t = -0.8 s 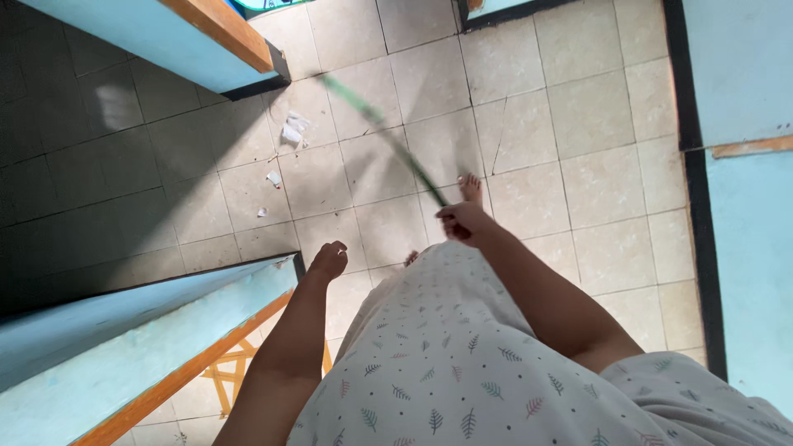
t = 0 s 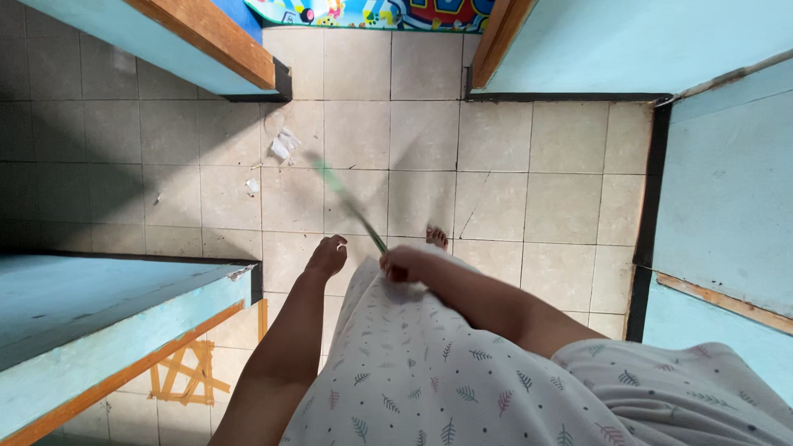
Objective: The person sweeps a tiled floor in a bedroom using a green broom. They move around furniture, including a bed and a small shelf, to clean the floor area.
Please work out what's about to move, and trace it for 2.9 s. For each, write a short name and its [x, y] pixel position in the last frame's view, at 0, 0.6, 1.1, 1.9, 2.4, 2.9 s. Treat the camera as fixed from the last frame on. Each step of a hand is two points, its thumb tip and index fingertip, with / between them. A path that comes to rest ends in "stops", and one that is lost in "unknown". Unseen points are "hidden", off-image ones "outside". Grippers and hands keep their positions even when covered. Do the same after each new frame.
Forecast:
green broom: [347, 201] [566, 164] [413, 151] outside [284, 71] outside
large white paper scrap: [284, 145] [284, 145] [284, 145] [284, 145] [240, 94] [178, 82]
left hand: [341, 250]/[343, 244] [330, 221]/[334, 219] [303, 228]/[307, 227] [264, 203]/[270, 204] [266, 135]/[271, 135] [269, 135]/[275, 139]
right hand: [381, 264]/[383, 262] [528, 205]/[523, 209] [390, 244]/[397, 241] [422, 70]/[423, 73] [301, 139]/[301, 135] outside

